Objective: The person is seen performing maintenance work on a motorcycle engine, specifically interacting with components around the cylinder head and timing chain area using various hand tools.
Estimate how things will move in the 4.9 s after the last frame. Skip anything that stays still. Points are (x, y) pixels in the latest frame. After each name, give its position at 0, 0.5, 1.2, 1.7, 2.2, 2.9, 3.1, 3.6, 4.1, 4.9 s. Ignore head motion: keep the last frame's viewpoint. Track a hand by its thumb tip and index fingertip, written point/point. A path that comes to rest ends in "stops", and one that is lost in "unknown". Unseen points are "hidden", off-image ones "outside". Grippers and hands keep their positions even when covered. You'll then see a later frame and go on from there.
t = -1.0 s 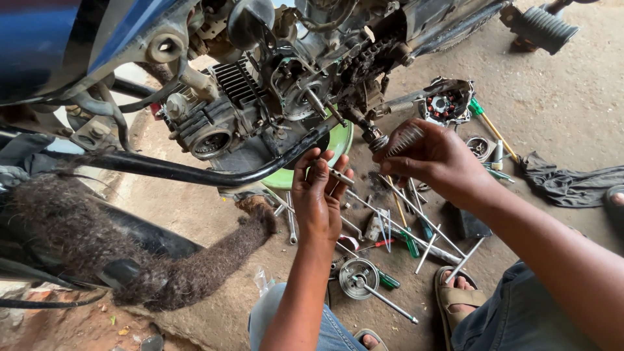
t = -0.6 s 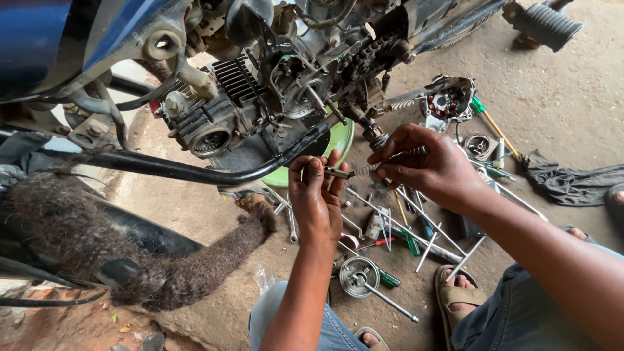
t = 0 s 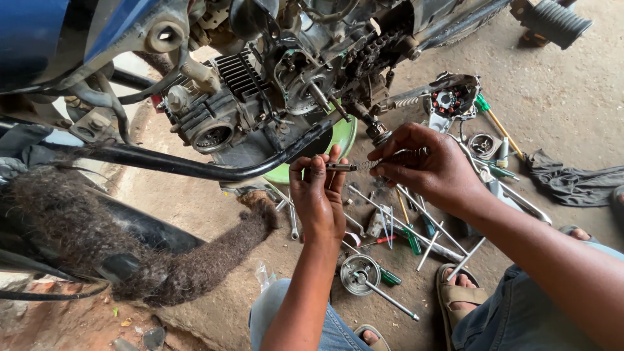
steel tensioner push rod: (333, 167) (331, 166) (334, 166) (323, 165) (312, 172) (324, 170) (321, 168) (331, 148) (337, 145) (335, 151)
long metal coil spring: (389, 161) (386, 162) (390, 164) (389, 164) (373, 183) (366, 182) (364, 181) hidden hidden hidden
left hand: (317, 161)/(313, 159) (316, 161)/(312, 159) (321, 162)/(314, 160) (316, 162)/(312, 147) (300, 163)/(315, 155) (308, 157)/(326, 159) (309, 157)/(321, 156) (341, 147)/(338, 142) (347, 145)/(355, 145) (356, 150)/(359, 144)
right hand: (387, 167)/(388, 154) (381, 172)/(379, 157) (367, 176)/(367, 163) (366, 173)/(365, 164) (360, 196)/(354, 177) (354, 218)/(354, 208) (361, 193)/(359, 189) (369, 160)/(361, 160) (367, 158)/(359, 159) (375, 145)/(382, 137)

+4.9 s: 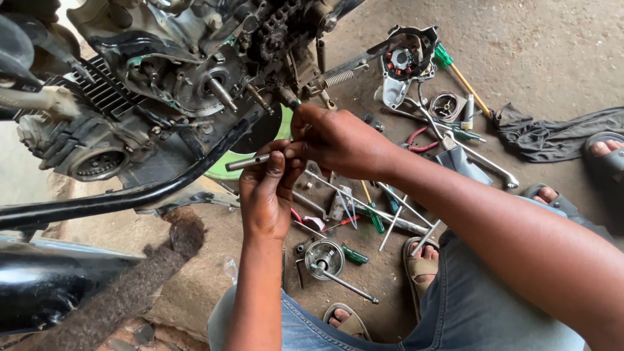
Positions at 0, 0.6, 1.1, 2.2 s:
steel tensioner push rod: (253, 161) (216, 257) (207, 280) (254, 223)
long metal coil spring: hidden (271, 218) (249, 231) hidden
left hand: (277, 156)/(283, 146) (247, 238)/(246, 225) (236, 260)/(231, 241) (276, 219)/(274, 207)
right hand: (292, 150)/(302, 138) (390, 154)/(386, 150) (361, 152)/(358, 145) (387, 184)/(378, 177)

